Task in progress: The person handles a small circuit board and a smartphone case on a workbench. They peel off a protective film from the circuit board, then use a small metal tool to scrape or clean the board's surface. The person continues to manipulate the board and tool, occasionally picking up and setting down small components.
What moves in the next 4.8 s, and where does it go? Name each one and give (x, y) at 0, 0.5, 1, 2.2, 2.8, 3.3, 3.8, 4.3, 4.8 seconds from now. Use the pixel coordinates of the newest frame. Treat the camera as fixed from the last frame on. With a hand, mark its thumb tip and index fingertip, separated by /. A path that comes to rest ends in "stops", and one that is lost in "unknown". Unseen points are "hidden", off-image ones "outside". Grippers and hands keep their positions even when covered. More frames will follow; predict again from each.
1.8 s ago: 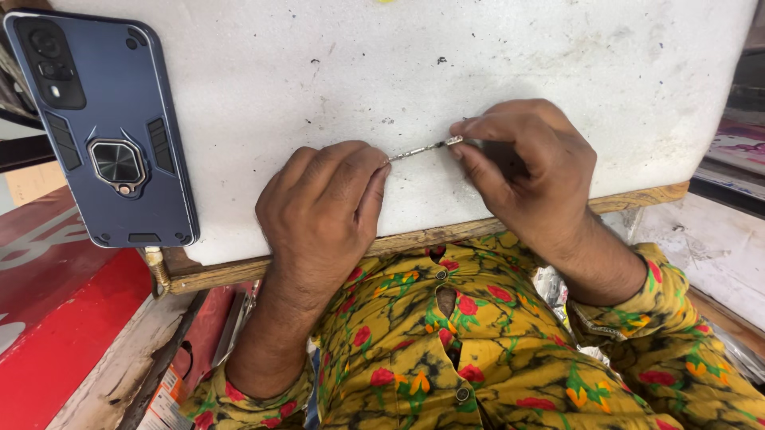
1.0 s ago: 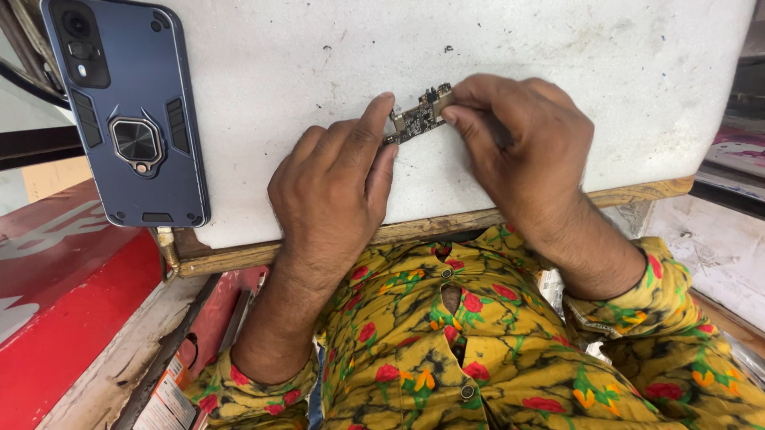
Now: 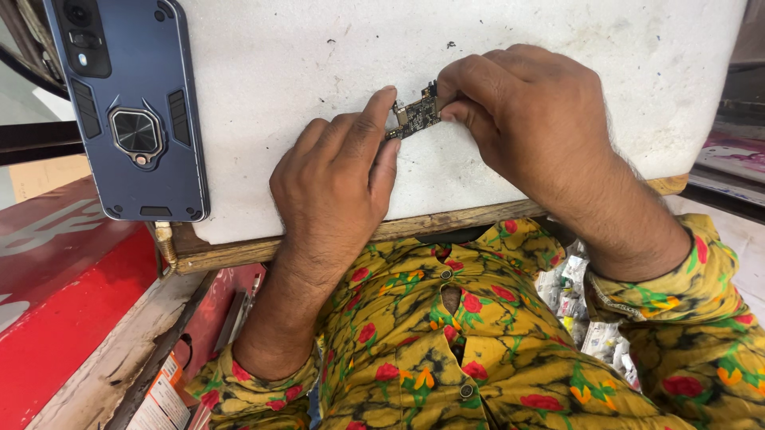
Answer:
small circuit board: (417, 115) (428, 107) (437, 102) (465, 90) (478, 58) (464, 60) (467, 73) (474, 71) (482, 74)
small metallic shield cover: (442, 106) (457, 116) (525, 41) hidden hidden hidden (536, 22) (536, 22) hidden
left hand: (398, 144)/(387, 87) (400, 140)/(392, 80) (406, 135)/(398, 73) (382, 126)/(376, 112) outside (379, 47)/(376, 34) (427, 84)/(430, 53) (430, 92)/(435, 66) (373, 47)/(365, 47)
right hand: (438, 108)/(452, 90) (469, 105)/(478, 105) (552, 57)/(567, 30) (484, 57)/(478, 52) (479, 71)/outside (472, 79)/(459, 52) (460, 97)/(450, 69) (458, 91)/(449, 66) (475, 86)/(449, 47)

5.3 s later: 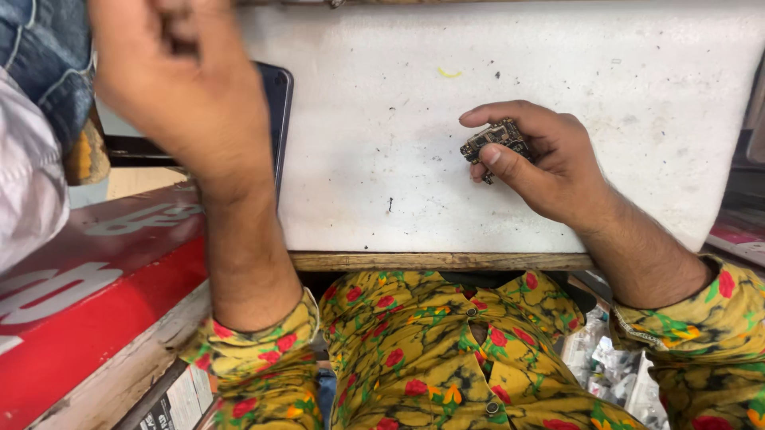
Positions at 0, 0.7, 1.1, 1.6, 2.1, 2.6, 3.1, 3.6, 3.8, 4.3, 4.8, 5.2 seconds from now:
small circuit board: (494, 143) (487, 141) (500, 132) (503, 130) (494, 136) (500, 134) (509, 126) (515, 129) (519, 135) (520, 135) (516, 145) (529, 138)
thin metal blade: hidden (265, 15) (408, 89) (422, 107) (435, 124) (472, 134) (459, 126) hidden hidden hidden (451, 146) (464, 151)
left hand: outside/(201, 4) (290, 29)/(292, 39) (412, 130)/(387, 82) (441, 116)/(444, 97) (451, 139)/(434, 99) (464, 141)/(435, 127) (471, 127)/(453, 97) (473, 131)/(472, 115) (475, 135)/(474, 119) (478, 141)/(477, 128) (475, 151)/(474, 145) (488, 149)/(485, 135)
right hand: (486, 153)/(469, 122) (480, 154)/(462, 125) (503, 145)/(479, 126) (505, 140)/(491, 125) (490, 146)/(481, 135) (491, 144)/(485, 130) (492, 134)/(490, 121) (490, 130)/(498, 123) (491, 137)/(497, 128) (495, 140)/(502, 134) (496, 155)/(504, 144) (510, 145)/(516, 133)

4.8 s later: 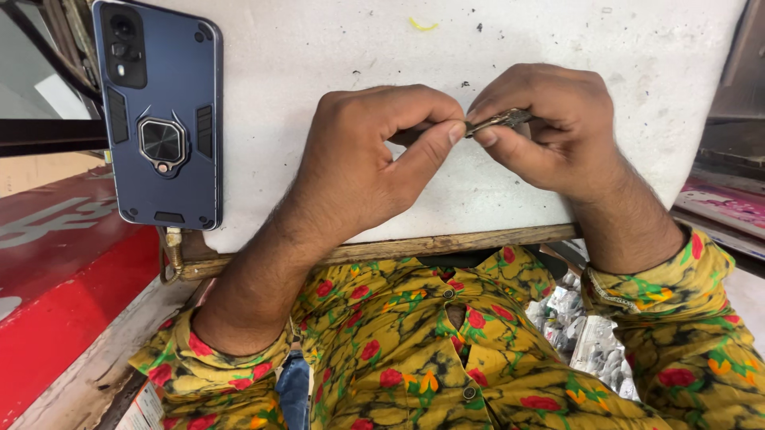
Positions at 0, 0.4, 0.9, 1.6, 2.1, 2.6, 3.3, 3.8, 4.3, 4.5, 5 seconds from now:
small circuit board: (498, 119) (516, 112) (511, 110) (491, 123) (525, 111) (525, 111) (506, 115) (525, 102) (517, 103) stops
thin metal blade: (428, 124) (447, 131) (426, 132) (400, 134) hidden hidden (419, 132) hidden hidden hidden hidden
left hand: (457, 130)/(455, 122) (475, 128)/(473, 111) (471, 130)/(470, 111) (459, 119)/(459, 130) (484, 127)/(475, 108) (489, 135)/(480, 113) (462, 128)/(452, 129) (482, 124)/(467, 112) (483, 126)/(468, 107) (484, 125)/(470, 106) (478, 125)/(467, 104)
right hand: (477, 131)/(484, 118) (494, 120)/(499, 105) (485, 116)/(493, 102) (472, 121)/(483, 108) (507, 121)/(510, 107) (501, 120)/(505, 103) (487, 117)/(496, 102) (513, 108)/(508, 94) (496, 105)/(500, 96) (496, 107)/(501, 98) (491, 105)/(493, 96)

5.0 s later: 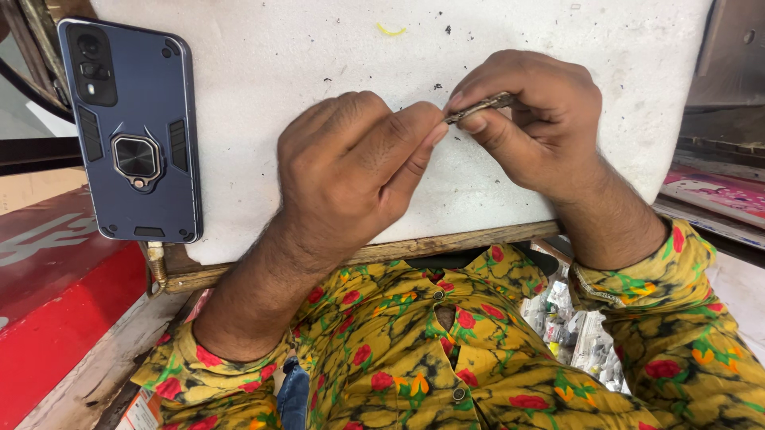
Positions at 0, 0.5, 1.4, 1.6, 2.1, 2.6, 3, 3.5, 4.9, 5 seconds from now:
small circuit board: (480, 106) (464, 128) (498, 102) (497, 104) (493, 106) (497, 114) (494, 116) (503, 97) (496, 105) (495, 104)
thin metal blade: hidden (391, 141) (439, 124) (442, 126) (420, 134) (402, 141) (419, 127) (442, 108) (427, 130) (432, 115)
left hand: (446, 132)/(431, 112) (425, 138)/(417, 134) (455, 128)/(435, 119) (454, 132)/(437, 124) (453, 133)/(436, 122) (448, 129)/(437, 134) (455, 123)/(441, 141) (442, 122)/(435, 123) (441, 148)/(414, 138) (436, 147)/(415, 88)
right hand: (460, 111)/(462, 102) (442, 133)/(449, 121) (497, 114)/(487, 103) (490, 117)/(486, 106) (479, 118)/(476, 108) (471, 121)/(479, 105) (469, 119)/(480, 104) (509, 107)/(493, 96) (495, 116)/(487, 104) (492, 116)/(485, 104)

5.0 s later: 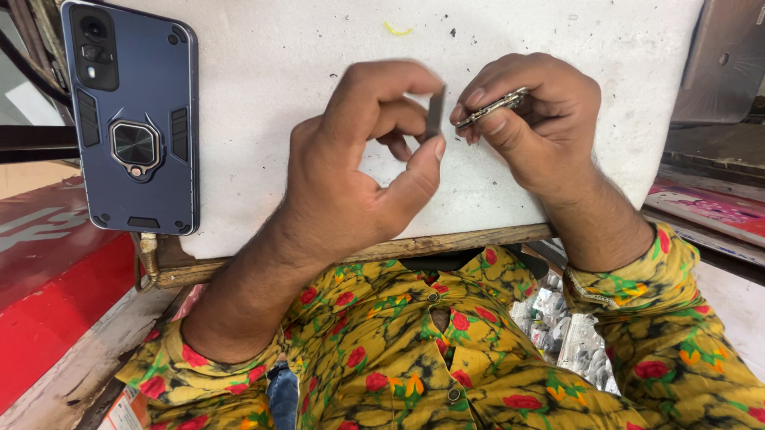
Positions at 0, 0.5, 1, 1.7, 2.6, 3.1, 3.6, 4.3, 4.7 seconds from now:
small circuit board: (493, 107) (490, 103) (486, 106) (486, 107) (486, 109) (486, 110) (488, 109) (488, 109) (459, 112)
thin metal blade: (435, 112) (457, 108) (453, 110) (456, 109) (459, 112) (459, 114) (459, 116) (434, 88) (349, 63)
left hand: (438, 144)/(420, 85) (440, 121)/(446, 92) (441, 123)/(443, 94) (442, 123)/(446, 98) (444, 124)/(448, 100) (443, 126)/(443, 111) (449, 129)/(449, 119) (430, 106)/(427, 79) (349, 70)/(344, 42)
right hand: (491, 118)/(483, 108) (480, 112)/(478, 100) (478, 116)/(473, 104) (478, 116)/(474, 107) (473, 120)/(469, 113) (471, 118)/(470, 115) (472, 121)/(472, 117) (499, 117)/(495, 84) (474, 104)/(482, 78)

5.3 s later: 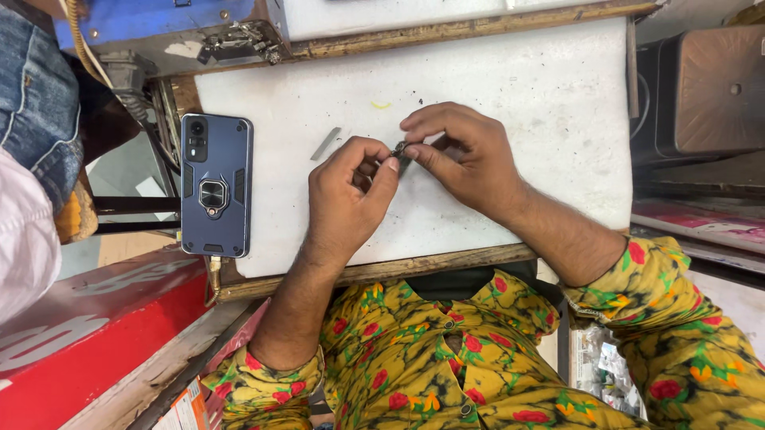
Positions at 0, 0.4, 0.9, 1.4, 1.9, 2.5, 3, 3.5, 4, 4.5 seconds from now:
small circuit board: (400, 153) (393, 160) (401, 162) (404, 153) (408, 157) (417, 170) (404, 156) (409, 144) (397, 150) (393, 149)
left hand: (392, 161)/(387, 157) (396, 160)/(385, 159) (394, 161)/(390, 154) (400, 159)/(392, 149) (408, 165)/(401, 152) (410, 170)/(405, 160) (401, 165)/(390, 156) (411, 179)/(403, 162) (403, 182)/(397, 144) (400, 185)/(389, 153)
right hand: (412, 153)/(415, 134) (409, 153)/(418, 142) (415, 152)/(416, 149) (413, 146)/(422, 138) (418, 145)/(427, 148) (429, 151)/(429, 158) (420, 167)/(449, 145) (424, 157)/(426, 150) (411, 180)/(416, 170) (408, 179)/(413, 166)

